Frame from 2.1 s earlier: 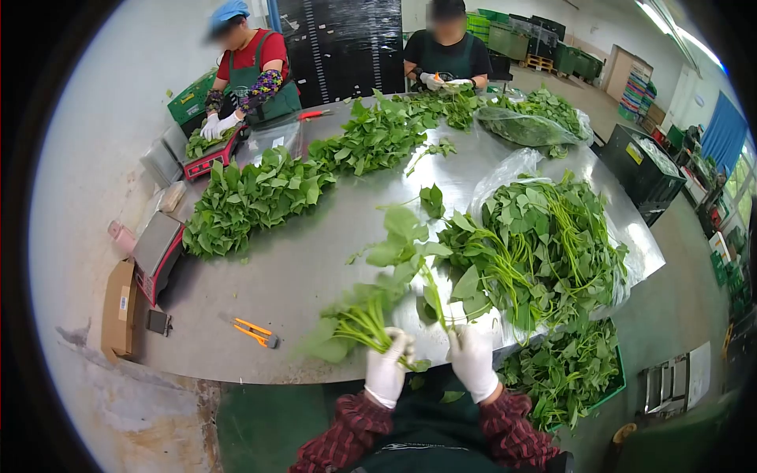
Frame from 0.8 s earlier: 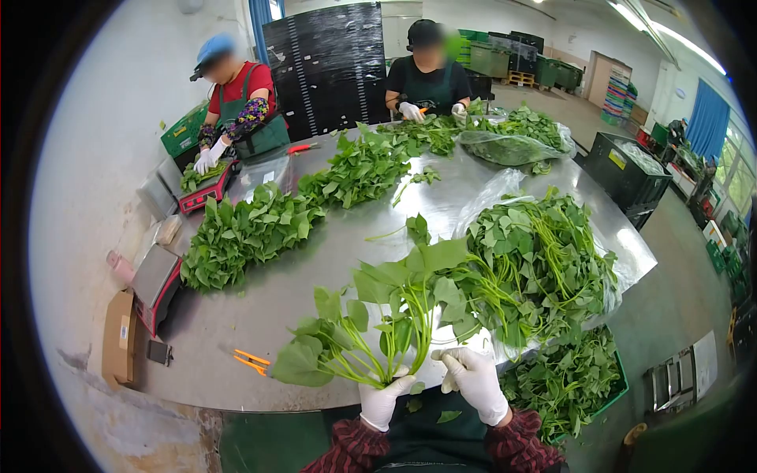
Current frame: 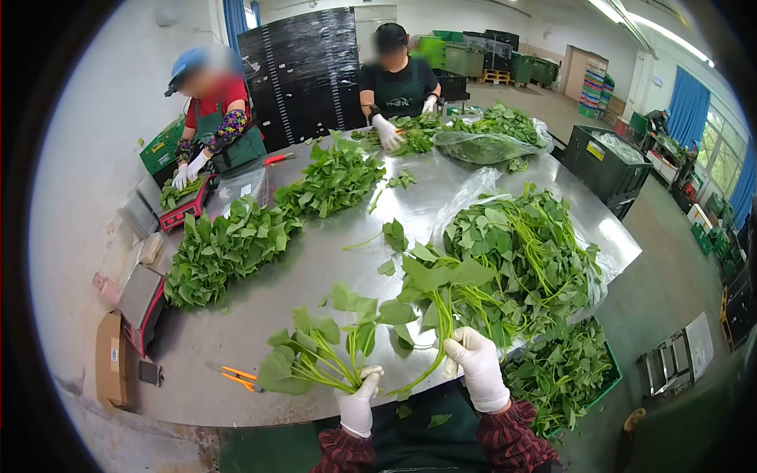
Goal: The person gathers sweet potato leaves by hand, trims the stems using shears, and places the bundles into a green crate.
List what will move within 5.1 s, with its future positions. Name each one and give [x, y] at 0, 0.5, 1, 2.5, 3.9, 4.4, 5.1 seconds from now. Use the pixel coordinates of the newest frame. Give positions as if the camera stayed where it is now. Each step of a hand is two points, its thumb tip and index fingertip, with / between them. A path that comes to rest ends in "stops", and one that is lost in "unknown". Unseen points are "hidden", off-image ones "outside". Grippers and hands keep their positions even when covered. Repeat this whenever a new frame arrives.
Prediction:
bunch of sweet potato leaves: [325, 349] [356, 350] [352, 349] [370, 345] [390, 352] [381, 347] [377, 342]
leafy sweet potato sprig: [440, 305] [437, 313] [443, 320] [433, 309] [452, 343] [443, 325] [437, 332]
left hand: [376, 374]/[377, 371] [414, 390]/[404, 375] [416, 377]/[409, 373] [410, 381]/[408, 375] [416, 381]/[417, 375] [416, 384]/[413, 378] [410, 383]/[409, 378]
right hand: [446, 342]/[445, 349] [433, 347]/[436, 354] [438, 352]/[439, 357] [453, 341]/[442, 338] [438, 358]/[436, 360] [436, 362]/[436, 367] [512, 339]/[510, 341]

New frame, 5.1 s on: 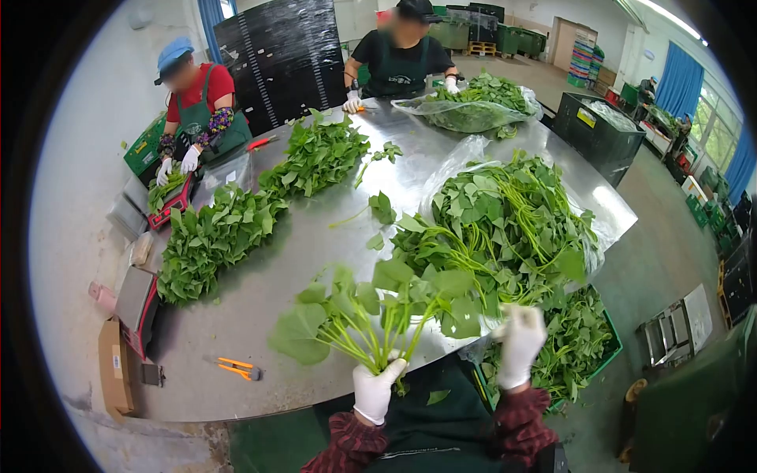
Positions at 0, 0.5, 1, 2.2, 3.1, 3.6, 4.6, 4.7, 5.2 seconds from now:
bunch of sweet potato leaves: [367, 319] [372, 321] [381, 319] [360, 324] [304, 336] [309, 315] [313, 326] [324, 325] [343, 330]
small handful of sweet potato stems: [440, 251] [440, 251] [440, 251] [440, 251] [403, 237] [352, 270] [336, 288] [348, 285] [372, 299]
left hand: [403, 361]/[402, 355] [408, 365]/[407, 359] [416, 366]/[414, 358] [385, 360]/[407, 348] [341, 348]/[349, 340] [368, 327]/[374, 317] [366, 356]/[369, 352] [377, 359]/[380, 355] [381, 358]/[387, 356]
right hand: [507, 310]/[505, 312] [435, 335]/[439, 311] [444, 332]/[453, 335] [409, 398]/[417, 407] [454, 264]/[462, 270] [415, 326]/[413, 319] [563, 301]/[569, 299] [557, 308]/[563, 303] [439, 356]/[443, 361]

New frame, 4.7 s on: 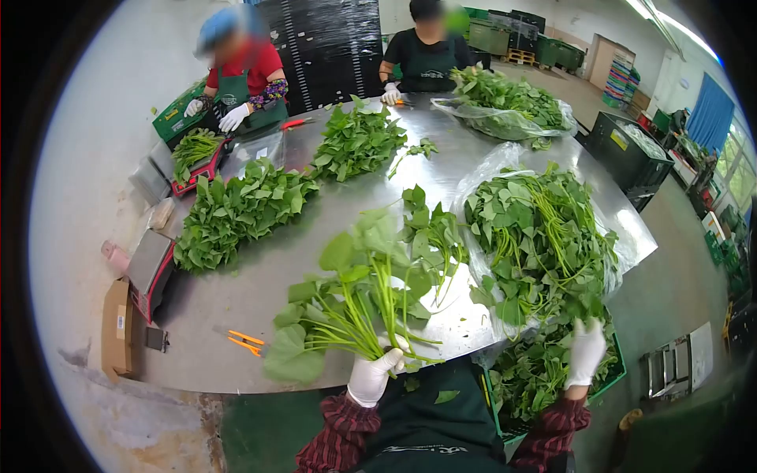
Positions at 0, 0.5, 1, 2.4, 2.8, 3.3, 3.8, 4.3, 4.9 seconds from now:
bunch of sweet potato leaves: [349, 310] [368, 317] [380, 314] [391, 321] [382, 322] [349, 319] [370, 323] [381, 325] [383, 313]
small handful of sweet potato stems: [381, 272] [404, 289] [421, 282] [473, 308] [472, 304] [461, 285] [440, 307] hidden hidden
left hand: [399, 351]/[401, 347] [403, 349]/[409, 348] [423, 360]/[425, 356] [427, 375]/[437, 353] [434, 369]/[438, 363] [399, 340]/[403, 335] [426, 366]/[429, 362] [432, 373]/[435, 370] [426, 365]/[428, 358]
right hand: [575, 322]/[581, 318] [462, 354]/[464, 359] [462, 339]/[456, 334] [438, 364]/[425, 360] [440, 357]/[433, 355] [460, 361]/[457, 358] [474, 321]/[471, 295] [453, 303]/[458, 297] [515, 307]/[509, 311]

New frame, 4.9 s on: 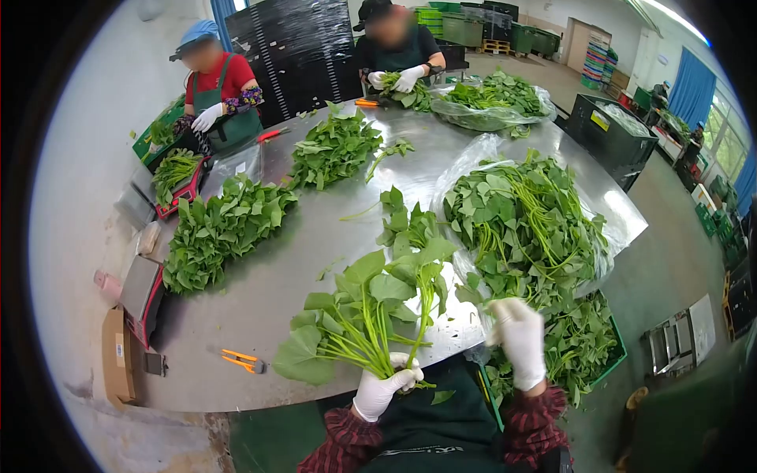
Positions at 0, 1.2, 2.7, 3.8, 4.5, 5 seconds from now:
bunch of sweet potato leaves: [364, 322] [371, 332] [368, 331] [287, 347] [285, 345] [308, 336]
branched sweet potato sprig: [410, 227] [410, 227] [410, 227] [410, 227] [410, 238] [347, 276]
left hand: [413, 371]/[415, 363] [419, 386]/[423, 380] [384, 376]/[404, 380] [311, 353]/[321, 350] [322, 355]/[328, 354] [354, 335]/[360, 331]
right hand: [499, 305]/[494, 309] [576, 275]/[569, 290] [399, 345]/[399, 338] [522, 308]/[532, 299] [418, 281]/[419, 286] [398, 356]/[403, 351]

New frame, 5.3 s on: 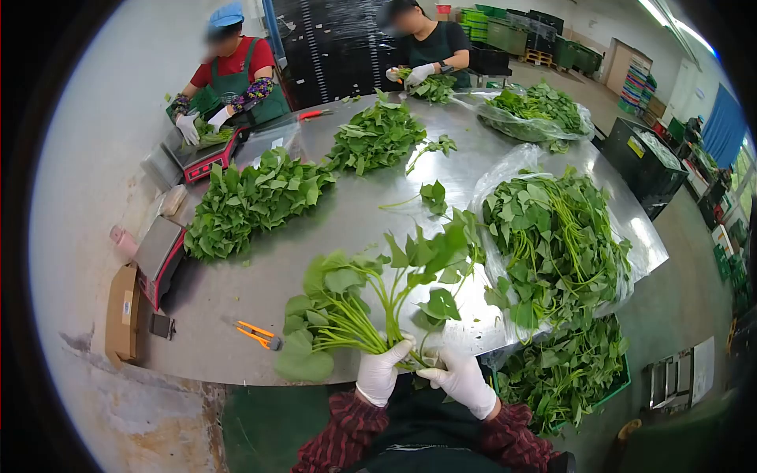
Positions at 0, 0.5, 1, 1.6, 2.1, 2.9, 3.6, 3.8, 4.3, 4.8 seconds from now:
bunch of sweet potato leaves: [349, 317] [360, 319] [382, 321] [397, 327] [393, 328] [345, 321] [365, 324] [382, 317] [369, 321] [356, 328]
branched sweet potato sprig: [414, 274] [432, 279] [469, 300] [470, 315] hidden hidden hidden hidden hidden hidden
clump of loose leaf scraps: [465, 246] [465, 246] [465, 246] [465, 246] [465, 246] [466, 245] [538, 341] [549, 368] hidden hidden
handful of long leafy stems: hidden hidden hidden hidden hidden hidden [602, 237] [602, 237] [596, 210] [585, 210]
left hand: [407, 341]/[407, 337] [412, 345]/[416, 347] [435, 363]/[435, 358] [433, 359]/[439, 365] [408, 349]/[418, 352] [368, 342]/[376, 345] [370, 336]/[378, 338] [389, 336]/[401, 329] [385, 341]/[398, 332] [369, 345]/[380, 337]
right hand: [416, 371]/[427, 363] [546, 321]/[542, 339] [459, 336]/[451, 340] [476, 319]/[475, 326] [520, 321]/[510, 334] [467, 279]/[477, 278] [534, 380]/[538, 382] [555, 391]/[565, 396] [557, 234]/[579, 232] [580, 238]/[586, 240]

